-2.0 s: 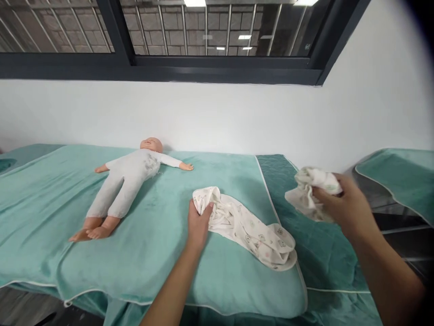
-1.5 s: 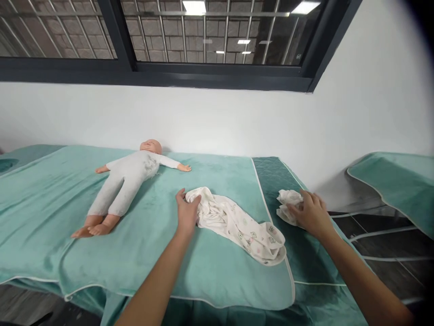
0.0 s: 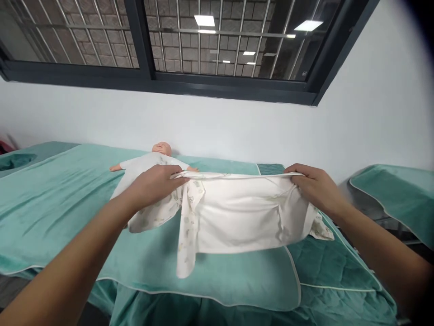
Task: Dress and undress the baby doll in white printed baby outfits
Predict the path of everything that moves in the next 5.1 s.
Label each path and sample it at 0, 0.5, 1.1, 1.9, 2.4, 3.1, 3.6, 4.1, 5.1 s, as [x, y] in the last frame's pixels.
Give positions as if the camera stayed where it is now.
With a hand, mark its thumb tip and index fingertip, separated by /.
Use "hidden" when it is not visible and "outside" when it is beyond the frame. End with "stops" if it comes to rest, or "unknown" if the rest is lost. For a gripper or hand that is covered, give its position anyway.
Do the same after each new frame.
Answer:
white printed baby shirt: [234, 210] [224, 225] [225, 216] [226, 200] [226, 201] stops
left hand: [186, 176]/[179, 181] [215, 208]/[217, 204] [212, 195]/[207, 184] [217, 183]/[211, 172] [215, 184]/[210, 176] [217, 184]/[211, 177] [220, 187]/[220, 184] [222, 186]/[220, 180] [221, 185]/[221, 177]
right hand: [294, 178]/[282, 178] [230, 207]/[225, 199] [232, 196]/[238, 188] [234, 187]/[244, 174] [234, 188]/[238, 183] [227, 191]/[227, 183] [227, 190]/[226, 186] [227, 189]/[231, 183] [230, 185]/[238, 178]

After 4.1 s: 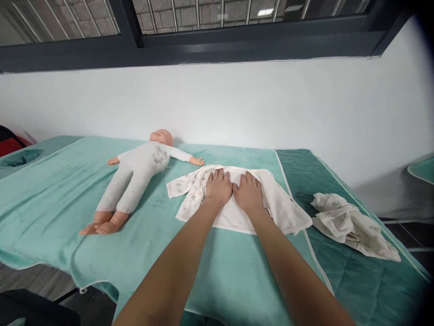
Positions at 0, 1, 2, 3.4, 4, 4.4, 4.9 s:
left hand: [230, 180]/[228, 172] [229, 179]/[229, 169] [227, 176]/[225, 171] [204, 200]/[205, 195] [221, 220]/[225, 210] [226, 215]/[229, 210] [179, 203]/[177, 196]
right hand: [236, 184]/[241, 176] [240, 178]/[250, 170] [233, 182]/[232, 174] [208, 171]/[211, 165] [226, 174]/[224, 168] [224, 174]/[225, 170] [210, 174]/[208, 168]

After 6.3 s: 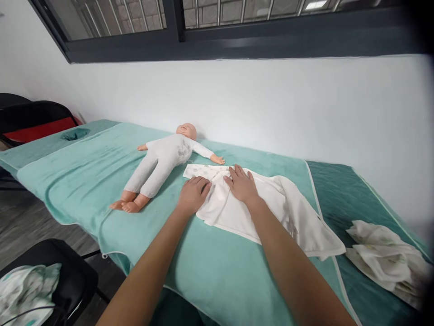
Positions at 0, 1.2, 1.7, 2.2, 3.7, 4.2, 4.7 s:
white printed baby shirt: [243, 207] [254, 203] stops
right hand: [226, 177]/[230, 168] [319, 217]/[329, 217] [317, 221]/[325, 220] [334, 223]/[332, 218] [344, 214]/[356, 215] [351, 215]/[357, 215] [347, 218]/[354, 217]

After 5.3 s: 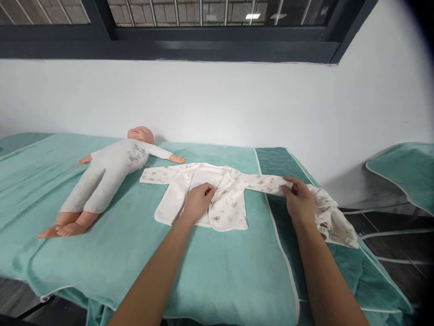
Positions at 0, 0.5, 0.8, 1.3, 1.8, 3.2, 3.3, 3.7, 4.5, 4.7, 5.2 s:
left hand: [214, 189]/[215, 194] [214, 189]/[215, 195] [214, 189]/[215, 195] [214, 189]/[215, 195] [215, 189]/[216, 191] [216, 189]/[215, 193] [215, 188]/[215, 192] [218, 192]/[218, 182] [242, 215]/[244, 214] [249, 222]/[254, 223] [224, 224]/[223, 224]
right hand: [283, 186]/[283, 179] [281, 188]/[282, 179] [279, 188]/[280, 179] [283, 184]/[279, 180] [285, 188]/[284, 181] [240, 176]/[238, 172] [228, 174]/[230, 171] [230, 172]/[230, 169] [247, 168]/[244, 164] [231, 176]/[225, 171] [220, 190]/[220, 177]

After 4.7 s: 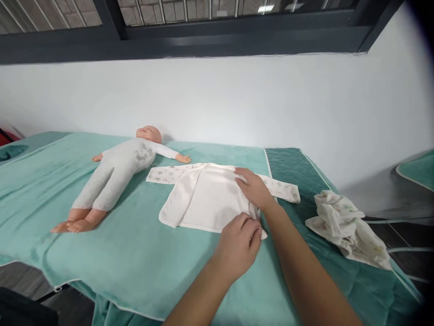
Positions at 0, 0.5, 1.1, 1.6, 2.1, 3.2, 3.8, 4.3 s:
baby doll: [125, 159] [125, 159] [125, 159] [125, 159] [125, 159] [123, 166] [177, 171] [216, 188]
left hand: [257, 229]/[263, 231] [230, 229]/[229, 229] [223, 225]/[224, 230] [218, 177]/[214, 169] [212, 184]/[213, 180] [98, 168]/[113, 175] [152, 169]/[168, 170] [193, 186]/[203, 188]
right hand: [238, 178]/[232, 172] [226, 192]/[227, 179] [227, 182]/[230, 173] [224, 184]/[231, 170] [216, 192]/[220, 179] [140, 142]/[159, 138] [182, 134]/[197, 133] [222, 149]/[231, 145]

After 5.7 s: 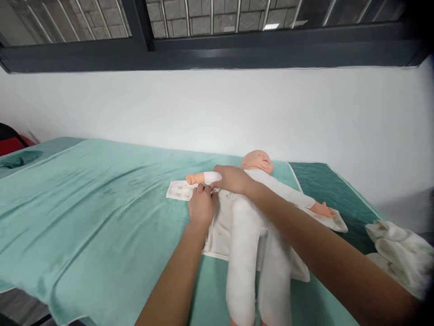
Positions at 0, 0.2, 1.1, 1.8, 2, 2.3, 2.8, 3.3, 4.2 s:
baby doll: [254, 217] [256, 219] [257, 220] [262, 221] [265, 216] [265, 214] [263, 214] [254, 212] [264, 210]
white printed baby shirt: [220, 226] [221, 227] [218, 227] [219, 223] [219, 223] [219, 222] [217, 225] [214, 225] [225, 195]
left hand: [214, 192]/[212, 190] [210, 189]/[211, 191] [200, 185]/[203, 187] [214, 191]/[213, 192] [212, 189]/[213, 193] [210, 189]/[212, 191] [229, 177]/[231, 181] [246, 178]/[249, 178] [259, 217]/[259, 231]
right hand: [212, 185]/[216, 179] [210, 185]/[215, 181] [218, 190]/[227, 189] [238, 178]/[236, 174] [292, 177]/[291, 175] [290, 187]/[289, 189] [283, 188]/[280, 184] [271, 192]/[266, 184] [272, 192]/[266, 184]

